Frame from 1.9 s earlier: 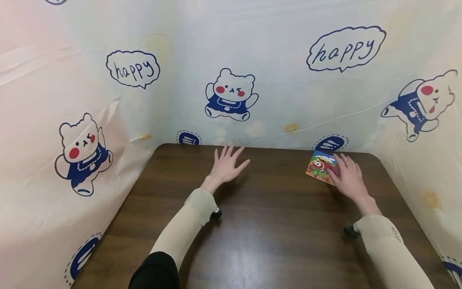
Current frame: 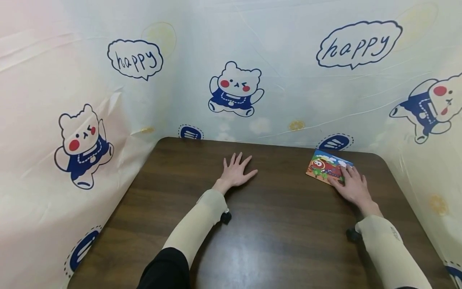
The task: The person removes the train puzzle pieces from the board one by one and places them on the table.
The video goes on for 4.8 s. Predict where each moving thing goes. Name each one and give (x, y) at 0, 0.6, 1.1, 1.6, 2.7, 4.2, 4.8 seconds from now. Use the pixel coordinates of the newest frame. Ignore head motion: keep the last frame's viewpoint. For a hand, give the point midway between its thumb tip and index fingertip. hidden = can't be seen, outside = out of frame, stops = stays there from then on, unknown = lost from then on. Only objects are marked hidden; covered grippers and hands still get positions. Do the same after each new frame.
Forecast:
colorful train puzzle board: (329, 169) (313, 171) (297, 174) hidden (273, 173) (248, 175) (249, 176)
right hand: (329, 172) (311, 175) (297, 177) unknown

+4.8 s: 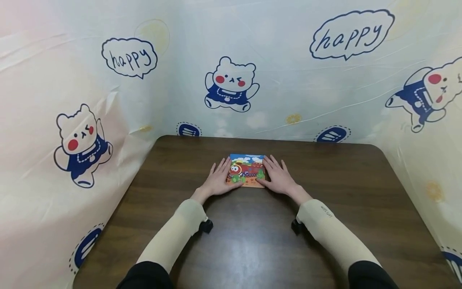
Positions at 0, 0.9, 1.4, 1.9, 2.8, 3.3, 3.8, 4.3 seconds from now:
left hand: (230, 171) (231, 170) (231, 171) (231, 171) (231, 171) (231, 171) (239, 167) (244, 168)

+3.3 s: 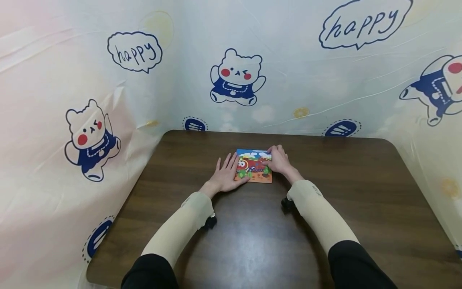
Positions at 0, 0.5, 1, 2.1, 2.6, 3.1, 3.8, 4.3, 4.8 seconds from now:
left hand: (237, 166) (245, 163) (250, 163) (250, 163) unknown

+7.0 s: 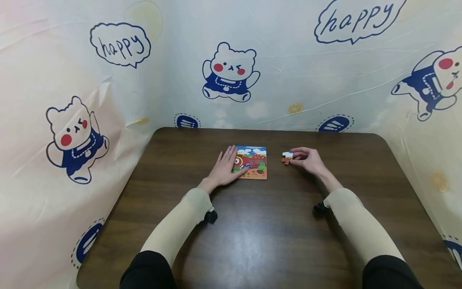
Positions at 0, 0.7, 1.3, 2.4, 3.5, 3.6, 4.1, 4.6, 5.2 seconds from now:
red and white puzzle piece: (287, 157) (297, 160) stops
right hand: (284, 156) (295, 159) (294, 160) (255, 149) (247, 150) stops

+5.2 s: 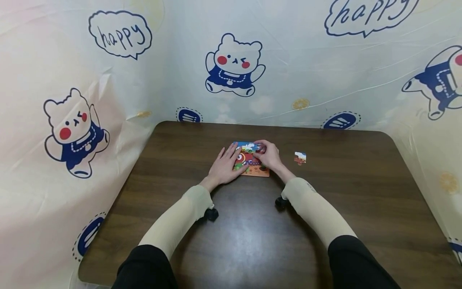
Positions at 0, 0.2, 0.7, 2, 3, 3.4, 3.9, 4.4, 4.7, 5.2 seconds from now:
colorful train puzzle board: (252, 159) (252, 159) (252, 159) (248, 161) (244, 163) stops
blue sky and cloud puzzle piece: (252, 149) (252, 148) (251, 149) (282, 151) (284, 154) stops
right hand: (248, 148) (247, 148) (247, 148) (278, 151) (281, 155) (281, 155) (281, 155) (277, 152) (266, 150) (243, 150)

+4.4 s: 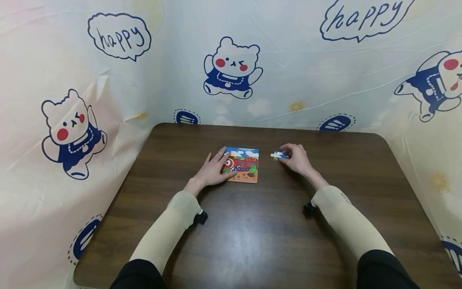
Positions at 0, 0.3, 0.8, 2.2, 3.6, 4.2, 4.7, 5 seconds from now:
right hand: (274, 154) (264, 151) (241, 151) (227, 154) (224, 152) (226, 152) (229, 150) (232, 150)

